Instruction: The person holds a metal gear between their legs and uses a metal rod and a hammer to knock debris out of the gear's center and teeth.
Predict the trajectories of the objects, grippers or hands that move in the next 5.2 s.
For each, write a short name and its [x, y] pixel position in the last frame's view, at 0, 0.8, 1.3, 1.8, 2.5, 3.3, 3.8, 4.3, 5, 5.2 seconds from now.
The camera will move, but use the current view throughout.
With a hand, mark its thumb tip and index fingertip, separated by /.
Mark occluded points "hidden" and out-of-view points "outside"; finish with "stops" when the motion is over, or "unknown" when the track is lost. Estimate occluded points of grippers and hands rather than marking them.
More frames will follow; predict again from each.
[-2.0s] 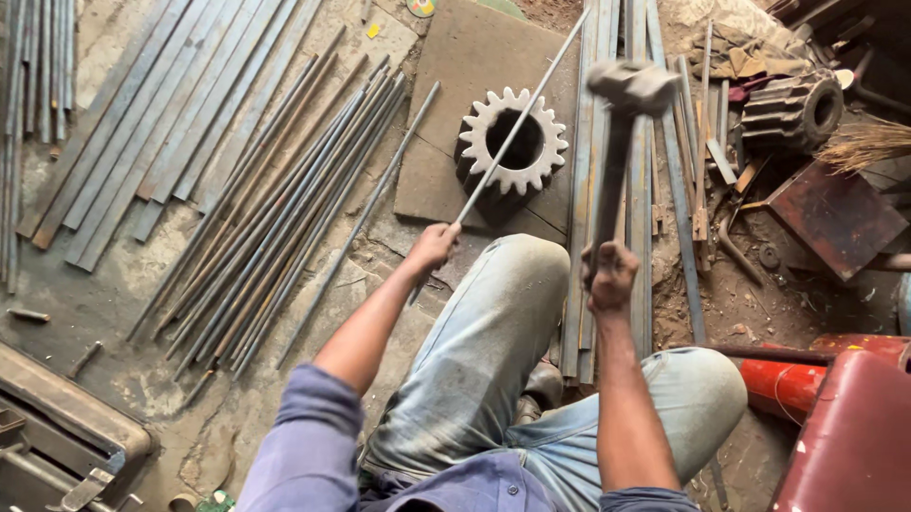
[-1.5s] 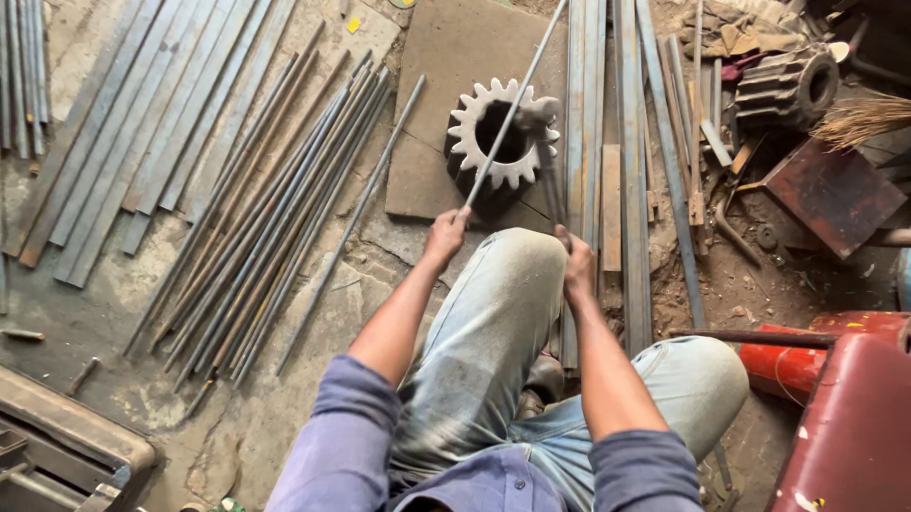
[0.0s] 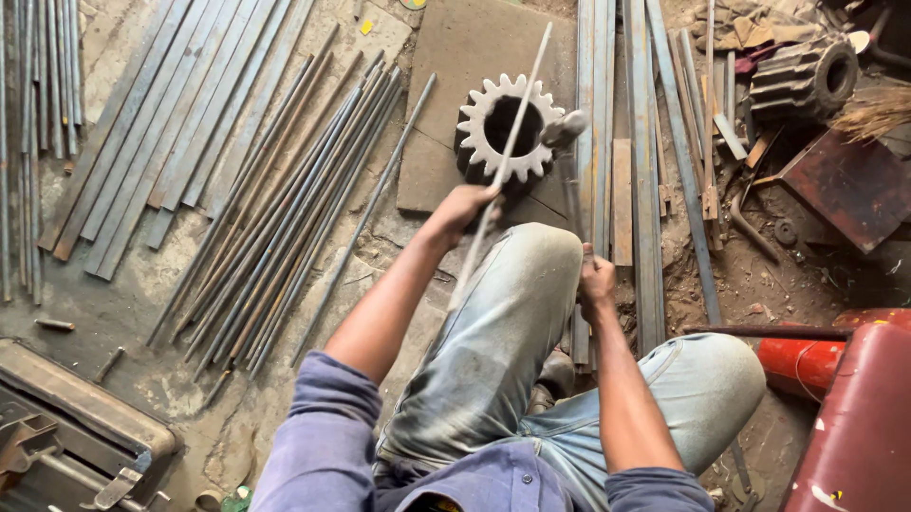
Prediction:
hammer: [568, 171] [571, 134] [546, 198] [547, 204] [540, 200] [528, 166] [558, 158] [534, 113] [543, 130] [556, 170]
thin round steel rod: [504, 164] [468, 191] outside [478, 115] [524, 155] [541, 110] [470, 149] [483, 125] [447, 213] [454, 183]
left hand: [498, 185]/[502, 201] [404, 302]/[405, 316] [392, 161]/[402, 144] [440, 148]/[440, 124] [517, 218]/[537, 182] [548, 153]/[579, 183] [442, 216]/[449, 235] [421, 252]/[424, 266] [381, 346]/[384, 360] [390, 323]/[395, 338]
right hand: [587, 246]/[576, 272] [562, 220]/[559, 237] [560, 250]/[565, 259] [558, 257]/[563, 272] [553, 257]/[555, 273] [546, 259]/[552, 263] [574, 238]/[564, 264] [554, 189]/[550, 208] [557, 198]/[555, 225] [570, 231]/[563, 252]

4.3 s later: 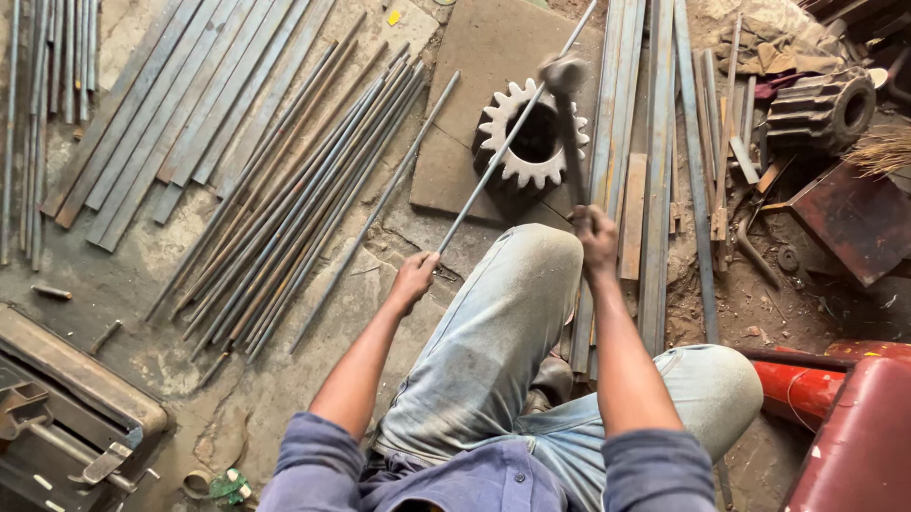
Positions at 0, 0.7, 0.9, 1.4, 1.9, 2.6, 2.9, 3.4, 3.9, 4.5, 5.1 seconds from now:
hammer: [569, 128] [573, 145] [580, 186] [562, 167] [565, 168] [590, 161] [569, 133] [597, 104] [571, 182] [571, 189] [564, 186]
thin round steel rod: [512, 132] [468, 217] [481, 190] [590, 129] [617, 121] [505, 152] [524, 122] [469, 207] [447, 228] [109, 51] [143, 52]
left hand: [437, 254]/[437, 268] [387, 345]/[388, 359] [400, 323]/[403, 338] [565, 190]/[593, 205] [605, 161]/[632, 195] [454, 243]/[453, 261] [447, 242]/[444, 261] [388, 335]/[386, 354] [379, 353]/[378, 373] [193, 140]/[107, 110] [335, 283]/[303, 270]
right hand: [581, 205]/[573, 224] [580, 214]/[574, 240] [589, 248]/[578, 267] [569, 274]/[567, 276] [565, 277]/[565, 275] [597, 246]/[582, 266] [586, 208]/[580, 222] [597, 196]/[581, 212] [569, 269]/[565, 269] [572, 266]/[566, 277] [563, 272]/[560, 274]

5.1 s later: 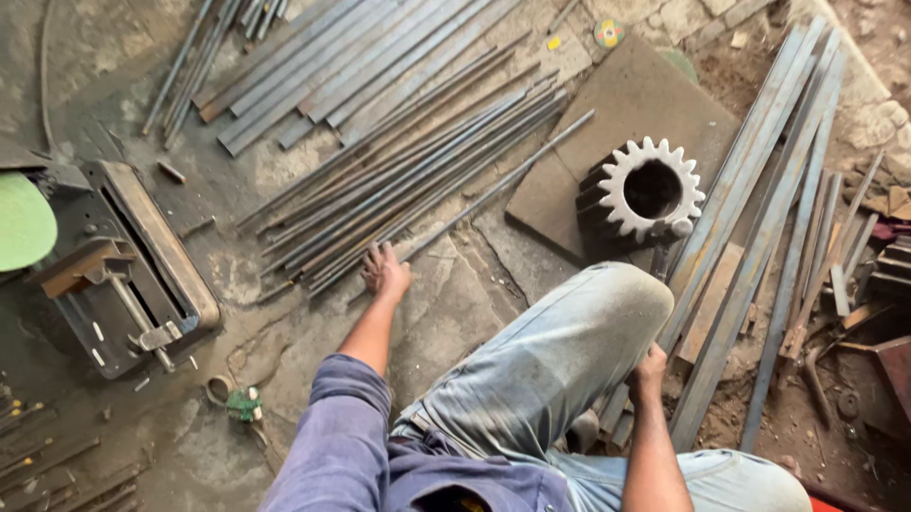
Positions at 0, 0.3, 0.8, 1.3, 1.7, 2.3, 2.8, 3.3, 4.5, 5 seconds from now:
hammer: [663, 256] [664, 249] [670, 278] [649, 280] [655, 276] [670, 233] [688, 262] [806, 250] [666, 259] [660, 292]
thin round steel rod: [389, 14] [406, 19] [433, 26] stops
thin round steel rod: [473, 206] [475, 199] [514, 210] [620, 211] [726, 221] [754, 196] [623, 198] [665, 172] [636, 211] [731, 186]
left hand: [409, 263]/[387, 240] [395, 270]/[384, 254] [435, 287]/[423, 289] [562, 267]/[565, 264] [690, 285]/[717, 292] [754, 248]/[764, 286] [529, 272]/[530, 286] [572, 232]/[565, 248] [559, 292]/[551, 303] [732, 217]/[746, 255]
right hand: [631, 337]/[626, 337] [632, 331]/[625, 336] [636, 339]/[626, 349] [629, 332]/[621, 355] [634, 327]/[623, 351] [633, 334]/[621, 349] [673, 345]/[644, 362] [731, 313]/[698, 307] [630, 334]/[640, 342] [636, 334]/[636, 343]

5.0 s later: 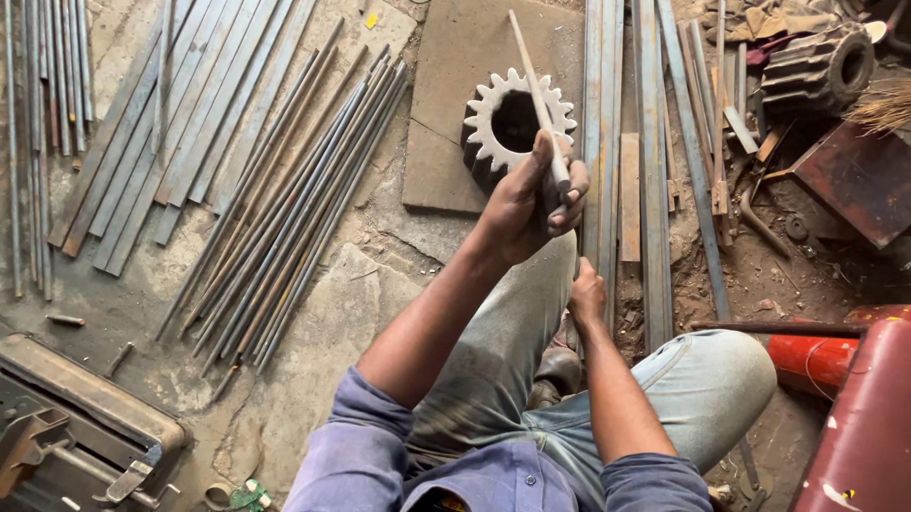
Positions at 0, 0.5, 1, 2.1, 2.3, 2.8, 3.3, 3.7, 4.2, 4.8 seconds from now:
hammer: [565, 213] [561, 176] [638, 110] [563, 200] [565, 203] [563, 201] [558, 197] [565, 202] [583, 179] [612, 140]
thin round steel rod: [538, 100] [511, 125] [468, 175] [478, 56] [520, 147] [485, 140] [558, 119] [588, 82] [566, 75] [500, 114]
left hand: [536, 133]/[565, 161] [502, 157]/[528, 168] [412, 297]/[418, 311] [466, 130]/[511, 143] [473, 201]/[480, 218] [457, 215]/[463, 221] [530, 171]/[552, 173] [570, 145]/[602, 149] [573, 117]/[595, 150] [458, 219]/[463, 234]
right hand: [562, 261]/[568, 268] [563, 261]/[562, 268] [608, 203]/[587, 208] [575, 253]/[572, 280] [574, 255]/[571, 283] [573, 258]/[568, 282] [570, 256]/[565, 280] [567, 259]/[557, 273] [561, 267]/[555, 272] [609, 231]/[590, 248]

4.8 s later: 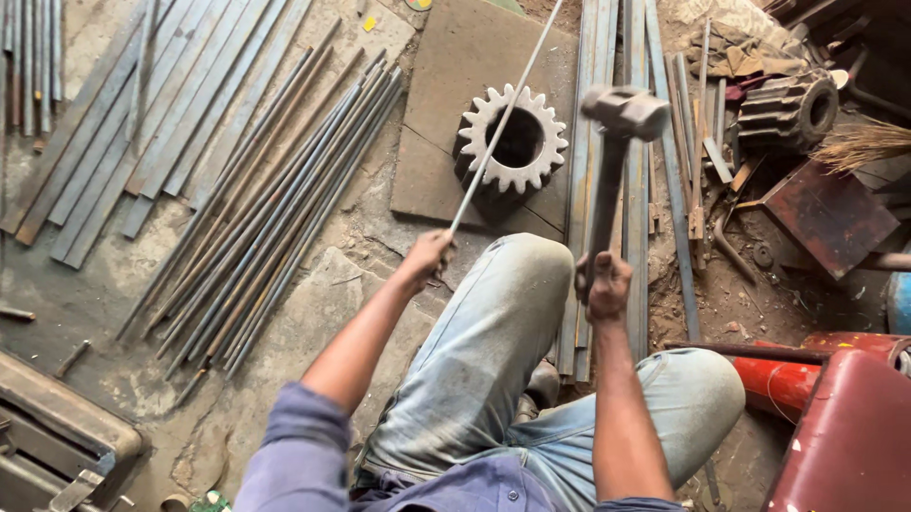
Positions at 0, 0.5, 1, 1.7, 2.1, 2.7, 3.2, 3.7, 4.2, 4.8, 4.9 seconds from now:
hammer: [613, 164] [539, 137] [606, 119] [560, 193] [555, 196] [550, 192] [552, 186] [558, 188] [554, 200] [555, 209] [555, 211]
thin round steel rod: [501, 128] [511, 104] [462, 222] [428, 223] [339, 209] [169, 182] outside stops
thin round steel rod: hidden hidden hidden hidden hidden hidden [319, 219] [327, 221] [340, 238] [471, 151] [494, 158]
thin dark steel rod: hidden hidden hidden hidden hidden hidden hidden [317, 216] [346, 217] [394, 261] [394, 261]
left hand: [451, 231]/[455, 246] [456, 211]/[456, 228] [377, 364]/[375, 382] [386, 343]/[377, 366] [217, 211]/[159, 211] [303, 268]/[271, 257] [279, 307]/[255, 298] [291, 307]/[268, 298] [311, 325]/[297, 327] [425, 263]/[427, 256] [466, 244]/[466, 250]
right hand: [607, 255]/[584, 270] [563, 200]/[557, 224] [593, 202]/[578, 216] [555, 274]/[551, 273] [552, 271]/[549, 272] [549, 272]/[546, 272] [553, 270]/[550, 268] [558, 269]/[552, 276] [562, 271]/[555, 284] [556, 270]/[552, 292] [556, 270]/[551, 292]

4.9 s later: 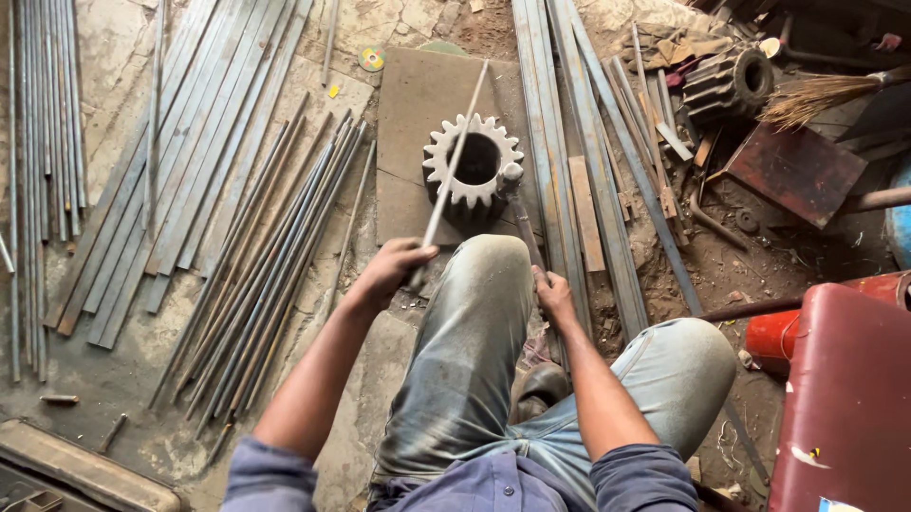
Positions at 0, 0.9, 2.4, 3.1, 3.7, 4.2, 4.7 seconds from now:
hammer: [522, 213] [521, 185] [500, 191] [507, 187] [504, 179] [535, 167] [506, 128]
thin round steel rod: [450, 174] [528, 112] [464, 151] [491, 133] [493, 125] [459, 161] [434, 224]
left hand: [434, 251]/[437, 258] [532, 151]/[558, 170] [418, 266]/[419, 281] [486, 165]/[510, 180] [490, 163]/[518, 162] [417, 263]/[420, 278] [385, 340]/[388, 359]
right hand: [535, 267]/[537, 289] [537, 270]/[534, 288] [527, 254]/[529, 252] [540, 263]/[540, 277] [535, 271]/[533, 275] [553, 240]/[545, 258] [530, 195]/[523, 218]

